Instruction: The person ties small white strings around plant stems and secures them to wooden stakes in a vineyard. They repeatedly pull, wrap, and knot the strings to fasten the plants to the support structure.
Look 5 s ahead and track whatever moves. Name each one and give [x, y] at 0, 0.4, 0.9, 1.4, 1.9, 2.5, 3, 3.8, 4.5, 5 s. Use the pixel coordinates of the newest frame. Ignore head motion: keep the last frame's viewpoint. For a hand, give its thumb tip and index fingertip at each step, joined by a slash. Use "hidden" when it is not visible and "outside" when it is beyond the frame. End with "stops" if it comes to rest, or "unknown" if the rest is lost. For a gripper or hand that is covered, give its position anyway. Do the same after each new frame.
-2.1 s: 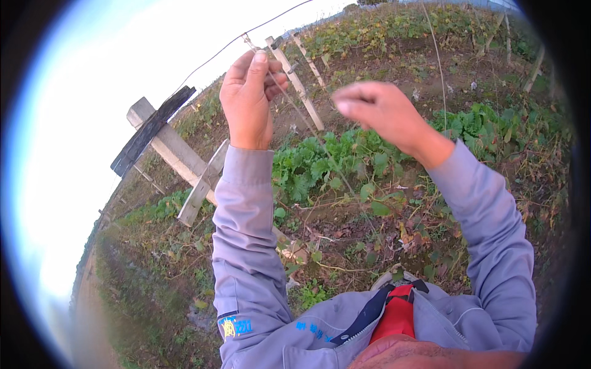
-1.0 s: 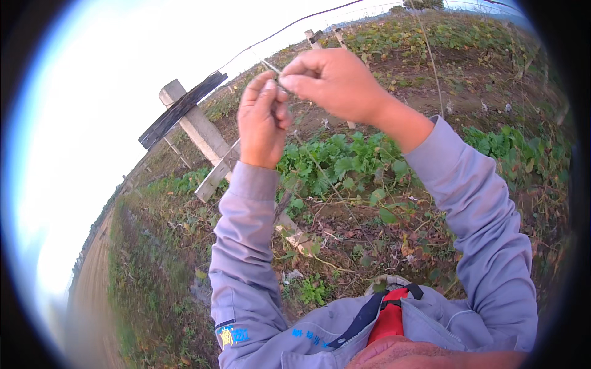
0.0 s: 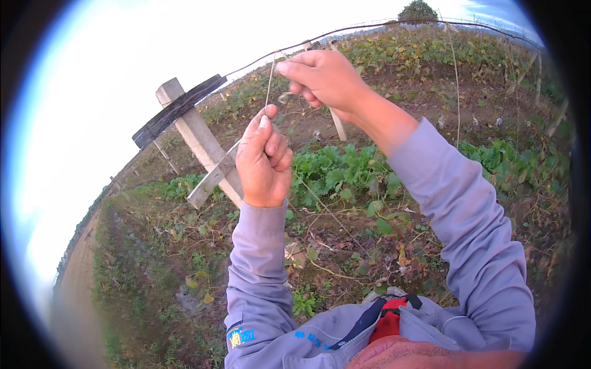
thin white string: [269, 92] [277, 86] [273, 91] [280, 88] [282, 88] [280, 99] [310, 220] [325, 237] [399, 233] [407, 263]
left hand: [264, 120]/[273, 107] [270, 119]/[280, 105] [266, 117]/[280, 103] [271, 119]/[285, 102] [268, 123]/[282, 105] [275, 138]/[285, 124] [302, 264]/[303, 260] [285, 218]/[284, 216] [383, 269]/[381, 266] [399, 282]/[402, 278]
right hand: [281, 67]/[279, 74] [304, 32]/[305, 33] [283, 22]/[308, 13] [281, 33]/[279, 31] [331, 65]/[326, 58] outside/[262, 5] [362, 101]/[354, 109] [364, 253]/[352, 258] [417, 218]/[404, 203] [415, 269]/[402, 254]

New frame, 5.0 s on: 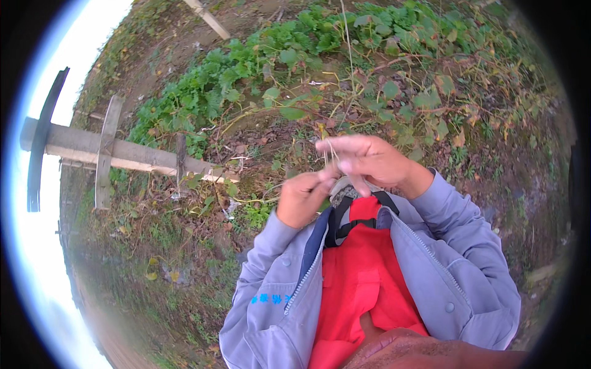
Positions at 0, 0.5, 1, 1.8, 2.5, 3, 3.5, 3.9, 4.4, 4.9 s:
thin white string: [331, 159] [358, 168] [393, 164] [380, 189] [364, 137] [402, 112] [404, 117] [398, 112] [391, 135] [390, 172]
left hand: [331, 183]/[334, 176] [361, 201]/[362, 195] [400, 188]/[398, 181] [355, 223]/[354, 228] [371, 192]/[369, 188] [400, 180]/[399, 177] [404, 182]/[404, 179] [398, 173]/[396, 174] [376, 160]/[376, 159] [376, 159]/[375, 157]
right hand: [344, 167]/[319, 151] [368, 165]/[347, 150] [402, 160]/[382, 145] [401, 190]/[375, 189] [380, 149]/[361, 136] [412, 123]/[398, 108] [417, 135]/[400, 122] [412, 133]/[395, 122] [396, 145]/[379, 139] [400, 167]/[383, 170]

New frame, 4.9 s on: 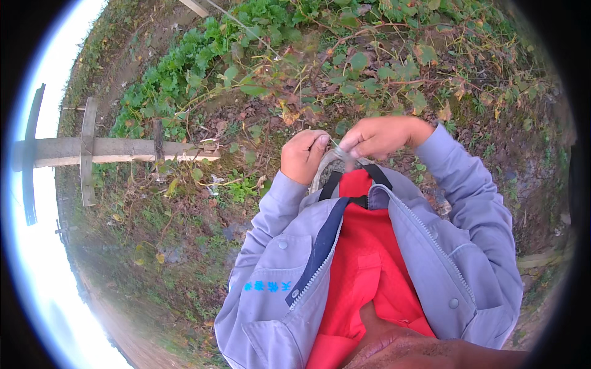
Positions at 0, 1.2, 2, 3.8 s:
thin white string: [343, 153] [335, 150] stops
left hand: [326, 139]/[327, 136] [331, 156]/[332, 139] [327, 149]/[325, 145] [323, 147]/[320, 144]
right hand: [352, 148]/[335, 151] [347, 149]/[333, 157] [339, 144]/[330, 147] [338, 145]/[330, 146]

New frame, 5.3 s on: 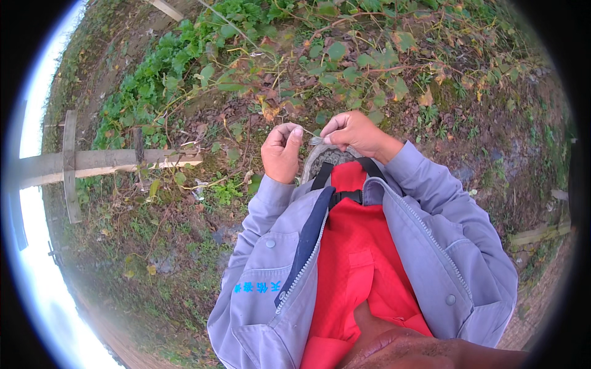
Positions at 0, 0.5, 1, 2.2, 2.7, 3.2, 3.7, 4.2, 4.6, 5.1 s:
thin white string: [316, 139] [321, 147] [322, 146] [325, 143] [324, 141] [325, 147] [329, 156] [327, 142] hidden hidden
left hand: [299, 129]/[299, 127] [318, 142]/[318, 142] [324, 147]/[323, 145] [322, 150]/[321, 147] [323, 150]/[321, 147] [321, 151]/[321, 147] [322, 155]/[322, 152] [326, 150]/[325, 143] [325, 165]/[322, 162] [328, 171]/[324, 170]
right hand: [326, 139]/[322, 135] [332, 140]/[326, 140] [332, 139]/[326, 140] [329, 142]/[328, 143] [329, 138]/[328, 137] [331, 145]/[331, 143] [337, 160]/[334, 160] [329, 134]/[329, 140] [359, 128]/[353, 129] [377, 143]/[376, 147]

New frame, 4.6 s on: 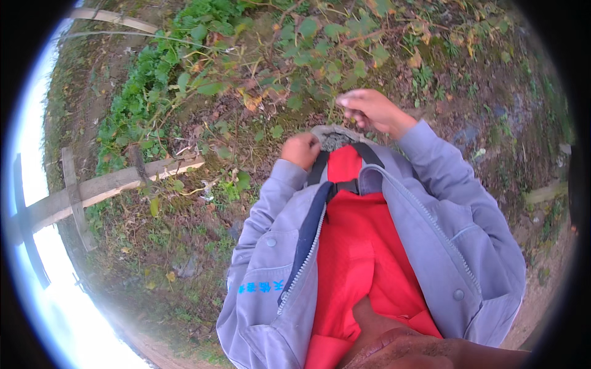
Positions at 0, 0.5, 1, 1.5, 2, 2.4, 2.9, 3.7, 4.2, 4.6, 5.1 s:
thin white string: [152, 36] [152, 36] [152, 36] [96, 5] outside [149, 56] [376, 72] [296, 35] [356, 74] [371, 49] [362, 58]
left hand: [319, 146]/[315, 144] [325, 151]/[321, 150] [263, 108]/[260, 105] unknown
right hand: [344, 103]/[339, 105] [369, 115]/[368, 118] [355, 90]/[353, 93] outside unknown

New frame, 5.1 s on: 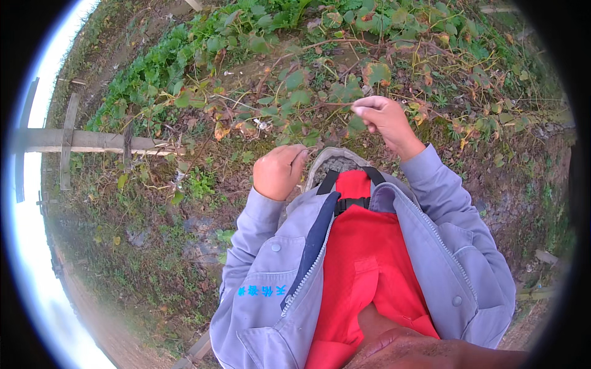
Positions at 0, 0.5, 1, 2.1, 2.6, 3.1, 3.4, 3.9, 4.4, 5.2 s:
thin white string: [331, 125] [287, 148] [290, 135] [332, 157] [316, 126] [308, 116] [318, 147] [338, 156] [366, 180] [340, 163]
left hand: [305, 153]/[303, 148] [278, 149]/[277, 145] [281, 139]/[286, 137] [322, 182]/[320, 176] [316, 172]/[315, 168] [310, 167]/[308, 163] [293, 162]/[292, 155] [301, 159]/[298, 155] [336, 156]/[333, 148] [323, 155]/[324, 148]
right hand: [355, 110]/[349, 107] [300, 154]/[293, 155] [299, 141]/[283, 138] [340, 169]/[323, 165] [328, 141]/[311, 127] [316, 132]/[301, 118] [325, 161]/[300, 155] [346, 170]/[322, 162] [376, 174]/[355, 171] [350, 160]/[337, 158]

